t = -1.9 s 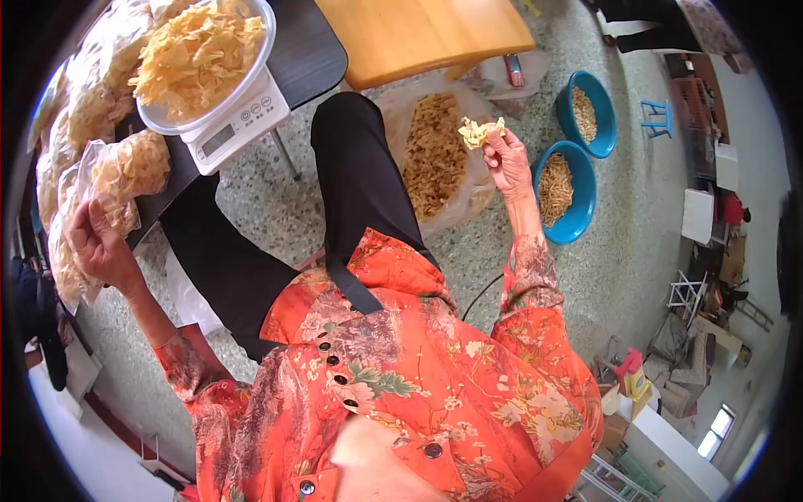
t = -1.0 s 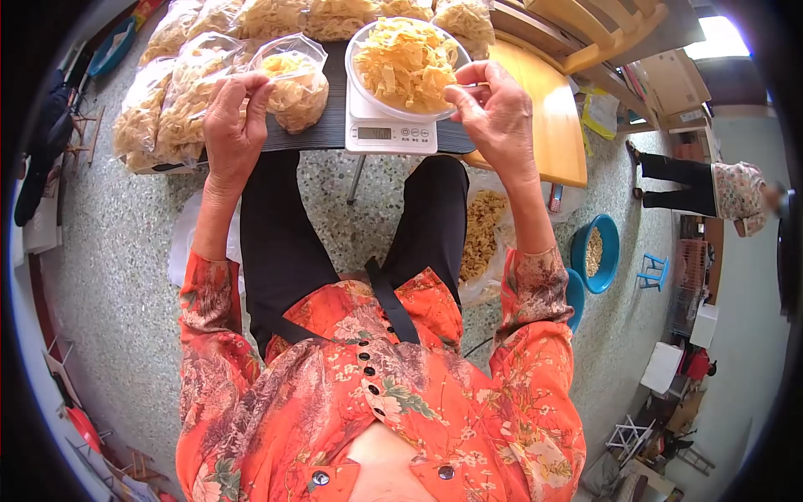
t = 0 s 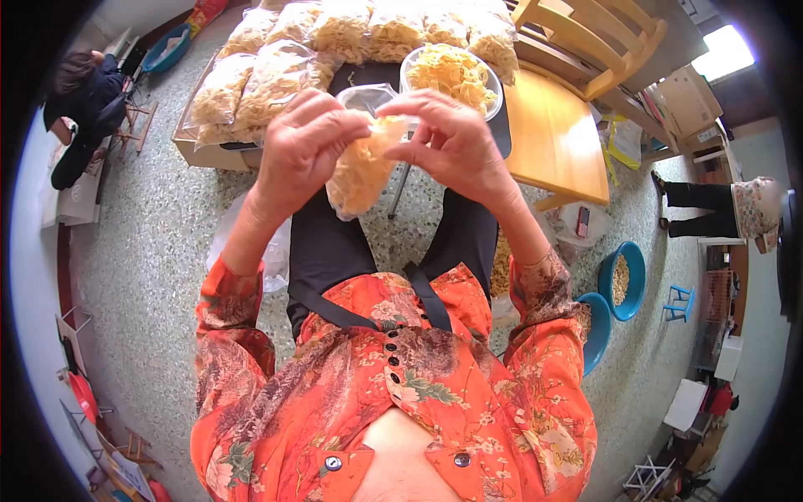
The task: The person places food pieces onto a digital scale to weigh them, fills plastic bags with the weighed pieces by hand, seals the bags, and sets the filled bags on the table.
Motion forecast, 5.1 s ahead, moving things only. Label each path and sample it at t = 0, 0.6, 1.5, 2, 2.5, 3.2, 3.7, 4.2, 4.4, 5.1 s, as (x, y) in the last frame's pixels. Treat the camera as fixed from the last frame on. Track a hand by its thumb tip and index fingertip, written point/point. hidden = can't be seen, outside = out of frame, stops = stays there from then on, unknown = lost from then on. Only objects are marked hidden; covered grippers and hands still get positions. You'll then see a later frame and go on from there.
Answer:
clear zip bag of dried food: (363, 157) (410, 193) (409, 210) (432, 159) (425, 158) (418, 121) (417, 119) (398, 92) (393, 85) outside
left hand: (355, 133)/(361, 124) (369, 199)/(366, 187) (384, 204)/(387, 198) (414, 143)/(413, 135) (405, 143)/(401, 134) (420, 85)/(402, 82) (406, 90)/(383, 86) (381, 58)/(359, 47) (375, 77)/(374, 19) outside
right hand: (389, 153)/(386, 118) (437, 181)/(434, 164) (437, 232)/(462, 206) (435, 189)/(430, 104) (440, 120)/(431, 113) (398, 175)/(398, 104) (402, 149)/(404, 91) (426, 149)/(404, 96) (398, 142)/(396, 102) outside

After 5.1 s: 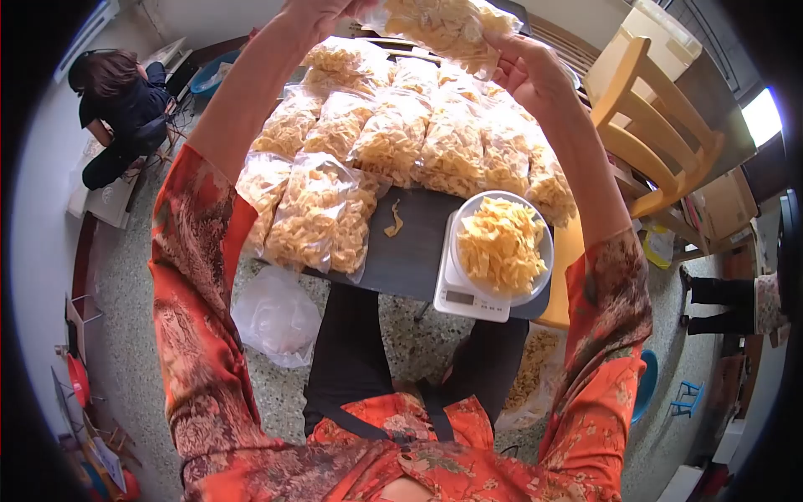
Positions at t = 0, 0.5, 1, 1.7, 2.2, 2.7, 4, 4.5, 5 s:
clear zip bag of dried food: (442, 28) (414, 47) (414, 61) (416, 65) (414, 66) (410, 67) hidden hidden hidden
left hand: outside (380, 32)/(372, 24) (379, 45)/(376, 43) (405, 52)/(401, 39) unknown
right hand: (489, 33)/(483, 31) (436, 38)/(443, 45) (437, 51)/(446, 59) (435, 52)/(445, 56) (430, 42)/(428, 37) (445, 35)/(440, 32) (498, 367)/(500, 367) (436, 385)/(435, 382) (501, 388)/(500, 382)

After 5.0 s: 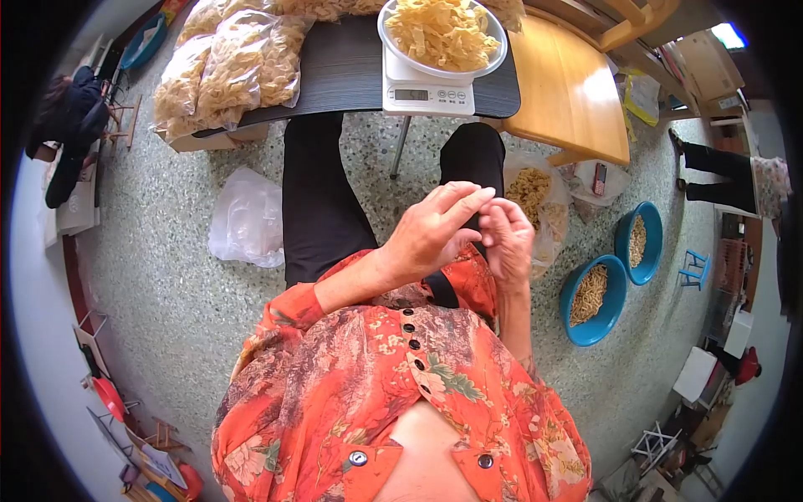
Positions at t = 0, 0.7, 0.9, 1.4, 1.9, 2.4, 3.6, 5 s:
clear zip bag with red seal line: hidden hidden hidden hidden (222, 234) (236, 199) (398, 199) (384, 195)
left hand: (476, 233)/(490, 194) (263, 253)/(267, 256) (260, 236)/(261, 235) (276, 227)/(269, 223) (227, 238)/(229, 240) (181, 214)/(186, 201) (380, 211)/(398, 199) (374, 201)/(377, 198)
right hand: (496, 206)/(493, 201) (499, 197)/(494, 200) (497, 185)/(494, 187) (547, 176)/(546, 174) (569, 194)/(571, 190) (543, 159)/(541, 150) (405, 191)/(407, 191) (385, 177)/(384, 167)

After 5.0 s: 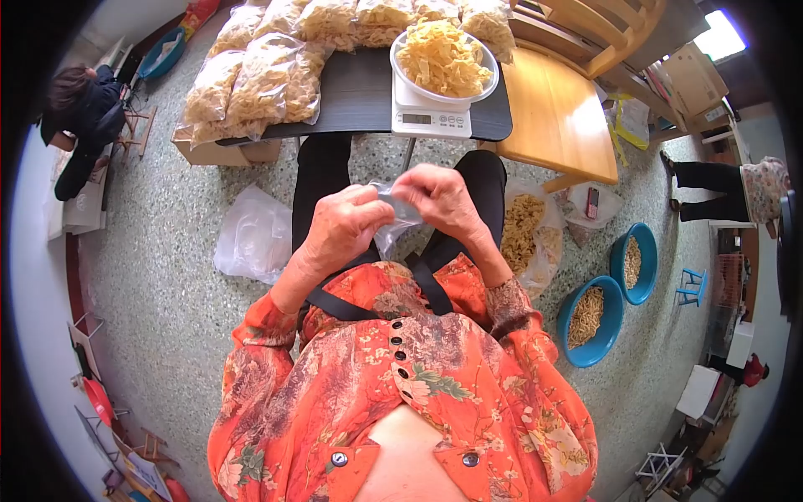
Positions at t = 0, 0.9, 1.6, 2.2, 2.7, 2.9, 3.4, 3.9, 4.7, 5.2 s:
clear zip bag with red seal line: (393, 216) (344, 70) (356, 65) (359, 58) (359, 55) (357, 53) (357, 51) (360, 48) stops
handful of dried food pieces: hidden hidden (434, 37) (472, 32) (486, 22) (481, 5) outside outside outside outside
left hand: (384, 221)/(387, 218) (332, 114)/(326, 90) (353, 99)/(351, 87) (352, 92)/(356, 81) (353, 87)/(357, 76) (351, 87)/(355, 76) (354, 85)/(357, 76) (358, 83)/(361, 74) (351, 71)/(355, 68) (365, 64)/(364, 59)
right hand: (394, 199)/(394, 190) (475, 32)/(477, 21) (436, 55)/(433, 40) (480, 27)/(480, 23) (512, 12)/(510, 19) (492, 3)/(492, 4) outside outside outside outside

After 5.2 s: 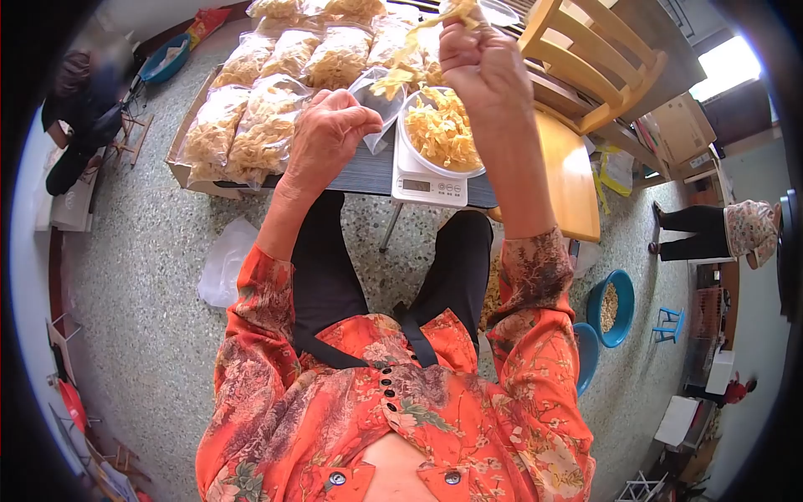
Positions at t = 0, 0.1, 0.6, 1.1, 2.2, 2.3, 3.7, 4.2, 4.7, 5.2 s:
clear zip bag with red seal line: (376, 108) (376, 109) (361, 116) (359, 117) (364, 116) (368, 116) (354, 121) (368, 126) stops
handful of dried food pieces: (427, 35) (403, 43) (363, 120) (357, 137) (365, 137) (366, 138) hidden hidden hidden hidden
handful of dried food pieces: hidden hidden hidden hidden (487, 80) (488, 77) (356, 127) (369, 130) (372, 127) (374, 126)
handful of dried food pieces: hidden hidden hidden hidden hidden hidden hidden (466, 140) (487, 119) (492, 96)
left hand: (374, 125)/(374, 121) (372, 128)/(371, 124) (364, 139)/(364, 130) (357, 138)/(357, 131) (363, 141)/(364, 134) (367, 140)/(367, 134) (354, 139)/(354, 132) (365, 150)/(368, 143) (370, 144)/(371, 137) (371, 145)/(374, 138)
right hand: (471, 11)/(459, 10) (441, 21)/(427, 26) (360, 104)/(370, 99) (462, 86)/(468, 77) (494, 72)/(490, 76) (494, 69)/(490, 76) (470, 116)/(474, 108) (464, 152)/(466, 133) (498, 112)/(499, 107) (506, 88)/(504, 86)

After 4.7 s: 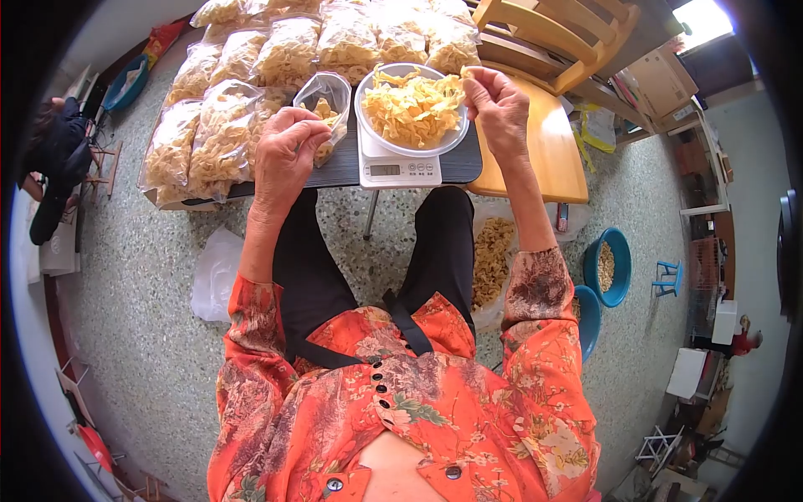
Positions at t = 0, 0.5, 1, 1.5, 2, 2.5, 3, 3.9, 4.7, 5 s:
handful of dried food pieces: (449, 90) (452, 64) (327, 99) (334, 123) hidden hidden hidden hidden hidden hidden
handful of dried food pieces: hidden hidden hidden hidden hidden hidden (415, 99) (454, 59) (318, 114) (313, 113)
right hand: (461, 81)/(461, 75) (466, 54)/(464, 53) (330, 93)/(340, 84) (351, 117)/(332, 113) (454, 129)/(455, 115) (431, 128)/(440, 107) (416, 113)/(411, 96) (465, 57)/(463, 58) (341, 82)/(334, 80) (412, 86)/(414, 73)

